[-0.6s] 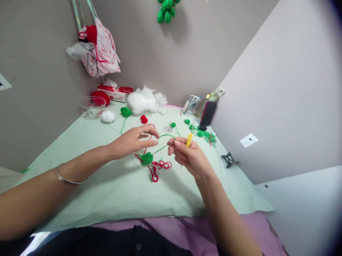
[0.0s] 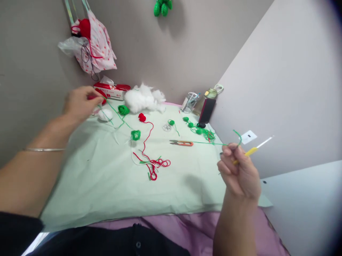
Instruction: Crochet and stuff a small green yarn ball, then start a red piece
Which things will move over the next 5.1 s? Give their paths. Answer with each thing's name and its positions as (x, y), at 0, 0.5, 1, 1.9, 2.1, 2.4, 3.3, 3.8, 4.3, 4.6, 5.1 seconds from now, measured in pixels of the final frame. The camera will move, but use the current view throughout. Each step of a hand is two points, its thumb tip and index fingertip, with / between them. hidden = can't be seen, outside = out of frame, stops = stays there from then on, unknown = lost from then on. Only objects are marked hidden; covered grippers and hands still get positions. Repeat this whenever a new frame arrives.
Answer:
yellow crochet hook: (248, 153) (234, 160) (215, 131) (150, 127) (154, 117) (183, 109) (145, 130) (156, 121) (177, 114) (153, 125) (142, 134)
small green yarn coil: (136, 134) (163, 139) (156, 139) stops
red working yarn: (157, 166) (156, 164) (147, 154) (133, 137) (135, 136) (132, 142) (125, 145) (131, 142) (150, 130) (142, 133) (135, 140)
white yarn strand: (134, 157) (134, 157) (130, 152) (125, 145) (127, 140) (125, 139) (121, 146) (119, 146) (117, 148) (119, 148) (120, 150)
left hand: (109, 101)/(109, 105) (163, 199)/(173, 185) unknown
right hand: (233, 145)/(228, 149) (225, 150)/(215, 154) (205, 127)/(198, 132) (146, 128)/(147, 129) (148, 122)/(146, 123) (171, 108)/(170, 108) (140, 132)/(145, 133) (149, 125)/(151, 124) (165, 113)/(167, 114) (147, 126)/(156, 132) (135, 138)/(142, 140)

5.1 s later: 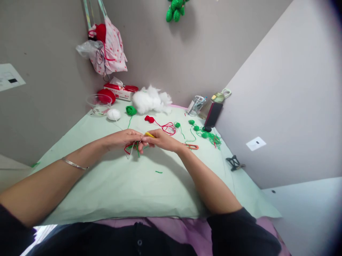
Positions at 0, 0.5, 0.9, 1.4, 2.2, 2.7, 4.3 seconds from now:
yellow crochet hook: (150, 135) (203, 115) (167, 126) (168, 126) (170, 129) (203, 128) (194, 122)
red working yarn: (144, 140) (170, 128) (151, 129) (156, 136) (158, 133) (168, 131) (170, 129)
white yarn strand: (131, 149) (131, 148) (141, 143) (149, 142) (154, 137) hidden (135, 135)
left hand: (147, 139)/(144, 147) (143, 136)/(140, 143) (148, 126)/(152, 129) (150, 134)/(146, 137) (155, 142)/(155, 138) unknown
right hand: (143, 138)/(149, 141) (189, 109)/(192, 118) (155, 130)/(155, 129) (155, 126)/(159, 130) (160, 129)/(160, 132) (191, 126)/(192, 129) (181, 122)/(182, 126)

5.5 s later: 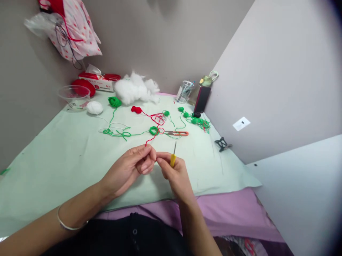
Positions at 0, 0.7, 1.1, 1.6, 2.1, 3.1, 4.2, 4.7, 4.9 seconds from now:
yellow crochet hook: (173, 161) (174, 166) (182, 161) (183, 164) (195, 166) (194, 175) (193, 170) (195, 172) (193, 175)
red working yarn: (150, 144) (152, 145) (160, 151) (160, 154) (157, 157) (162, 163) (167, 170) (167, 164) (167, 164)
left hand: (151, 145)/(154, 160) (161, 147)/(165, 162) (164, 161)/(164, 159) (163, 162)/(161, 161) (158, 156)/(155, 160) (162, 160)/(158, 166) (147, 129)/(159, 149) (171, 165)/(174, 151) (171, 164)/(171, 147)
right hand: (158, 157)/(153, 155) (154, 170)/(153, 170) (163, 160)/(163, 161) (162, 158)/(162, 160) (196, 153)/(175, 162) (175, 166)/(169, 165) (179, 165)/(174, 164) (178, 164)/(173, 161) (175, 167)/(169, 162)

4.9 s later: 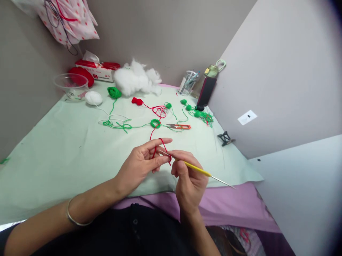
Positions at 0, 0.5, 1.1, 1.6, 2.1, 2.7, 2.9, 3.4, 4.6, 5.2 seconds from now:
yellow crochet hook: (197, 169) (203, 162) (196, 172) (207, 165) (201, 167) (203, 183) (197, 183) (204, 168) (204, 166) (203, 159)
left hand: (173, 157)/(173, 140) (172, 155)/(175, 142) (172, 153)/(173, 143) (174, 157)/(176, 147) (176, 159)/(176, 141) (176, 159)/(176, 141) (174, 156)/(177, 146) (174, 156)/(175, 144) (175, 154)/(174, 143) (173, 154)/(174, 142)
right hand: (177, 160)/(171, 155) (187, 156)/(181, 154) (180, 160)/(176, 153) (191, 158)/(185, 154) (182, 157)/(178, 152) (181, 167)/(174, 159) (184, 165)/(178, 158) (184, 160)/(178, 157) (187, 158)/(182, 155) (194, 155)/(187, 155)

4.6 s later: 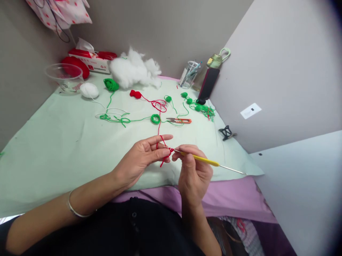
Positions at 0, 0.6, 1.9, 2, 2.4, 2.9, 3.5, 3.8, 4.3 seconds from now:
yellow crochet hook: (204, 160) (203, 153) (186, 182) (184, 180) (202, 158) (205, 155) (208, 154) (199, 169) (178, 180)
right hand: (187, 152)/(181, 149) (194, 149)/(186, 149) (173, 160)/(167, 154) (177, 160)/(170, 153) (182, 151)/(175, 147) (191, 151)/(184, 149) (192, 151)/(183, 148) (180, 154)/(175, 148) (175, 161)/(168, 154)

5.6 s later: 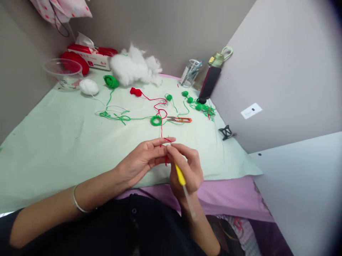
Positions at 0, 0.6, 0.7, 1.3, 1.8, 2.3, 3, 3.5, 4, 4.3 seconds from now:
yellow crochet hook: (180, 174) (205, 154) (204, 151) (200, 157) (206, 160) (198, 161) (204, 168) (184, 178) (195, 171) (213, 157)
red working yarn: (168, 155) (175, 152) (173, 154) (171, 151) (170, 147) (172, 155) (176, 152) (171, 148) (171, 156) (173, 151)
right hand: (175, 155)/(171, 148) (189, 150)/(182, 147) (194, 150)/(185, 148) (187, 151)/(180, 147) (187, 152)/(182, 147) (178, 153)/(172, 148) (183, 153)/(180, 148) (178, 160)/(173, 153) (177, 156)/(173, 150) (200, 152)/(193, 150)

